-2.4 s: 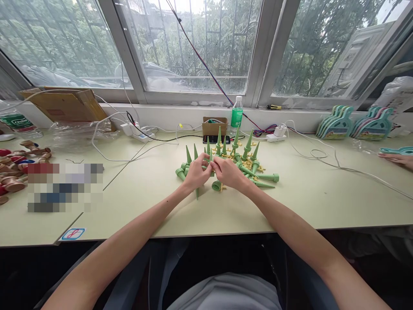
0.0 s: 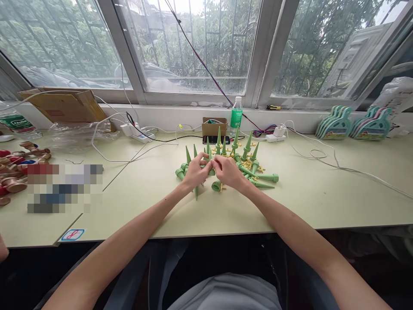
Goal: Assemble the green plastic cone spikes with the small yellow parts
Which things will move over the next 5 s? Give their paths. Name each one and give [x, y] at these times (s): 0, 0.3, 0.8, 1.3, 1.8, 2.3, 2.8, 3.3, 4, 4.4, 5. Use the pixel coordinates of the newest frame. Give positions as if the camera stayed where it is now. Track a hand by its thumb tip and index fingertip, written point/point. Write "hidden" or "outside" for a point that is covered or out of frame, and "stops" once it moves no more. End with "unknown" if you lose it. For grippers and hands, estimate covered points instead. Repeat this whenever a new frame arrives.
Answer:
left hand: [215, 161]/[211, 160] [216, 161]/[210, 161] [213, 157]/[207, 158] [213, 155]/[207, 156] [213, 156]/[206, 155] [212, 156]/[207, 156] [213, 157]/[208, 160] [212, 155]/[205, 159] [213, 160]/[207, 155] [211, 154]/[205, 155] [214, 159]/[206, 155]

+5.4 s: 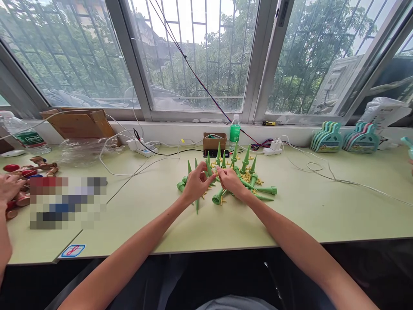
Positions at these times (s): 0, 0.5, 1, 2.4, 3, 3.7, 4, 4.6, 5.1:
green plastic cone spike: [210, 171] [211, 174] [212, 175] [227, 167] [210, 151] [201, 142] [201, 145] [205, 156] [205, 156]
left hand: [217, 177]/[211, 171] [216, 176]/[218, 174] [214, 177]/[218, 175] [226, 193]/[215, 200] [228, 196]/[217, 205] stops
right hand: [215, 166]/[224, 181] [216, 166]/[221, 179] [215, 166]/[220, 180] [223, 164]/[225, 168] [212, 143]/[213, 146] [201, 132]/[201, 134] [201, 133]/[202, 138] [203, 138]/[203, 144] [202, 145]/[202, 151]

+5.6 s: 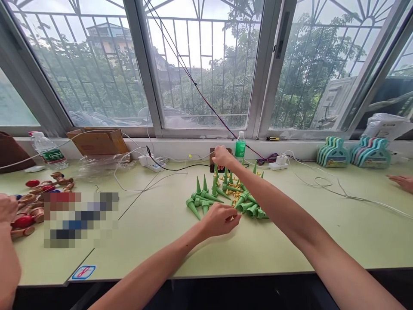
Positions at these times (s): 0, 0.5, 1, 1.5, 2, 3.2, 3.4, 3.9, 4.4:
green plastic cone spike: [223, 194] [223, 194] [223, 194] [223, 194] [222, 192] [219, 179] [216, 182] [206, 181] [209, 185]
left hand: [239, 215]/[228, 224] [239, 213]/[228, 223] [219, 188]/[220, 192] [215, 188]/[213, 180] [215, 187]/[214, 184] [216, 182]/[217, 189] [212, 178]/[213, 184] [209, 176]/[204, 173] [210, 177]/[207, 176]
right hand: [213, 161]/[214, 165] [214, 151]/[215, 157] [227, 184]/[230, 193] [227, 186]/[227, 190] [225, 196]/[227, 196] [226, 185]/[225, 187] [222, 188]/[221, 190] [220, 193]/[218, 196] [213, 212]/[214, 209]

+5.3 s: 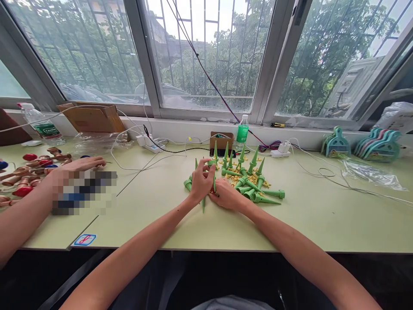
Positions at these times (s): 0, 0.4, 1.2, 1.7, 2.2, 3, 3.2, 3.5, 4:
left hand: [216, 166]/[213, 163] [213, 164]/[209, 162] [218, 171]/[213, 166] [223, 175]/[219, 170] stops
right hand: [211, 193]/[214, 196] [213, 187]/[214, 187] [223, 170]/[224, 169] [223, 171]/[225, 170] [224, 171]/[225, 172] [224, 171]/[225, 171] [223, 171]/[225, 172] [223, 171]/[223, 175] [222, 172]/[223, 177]

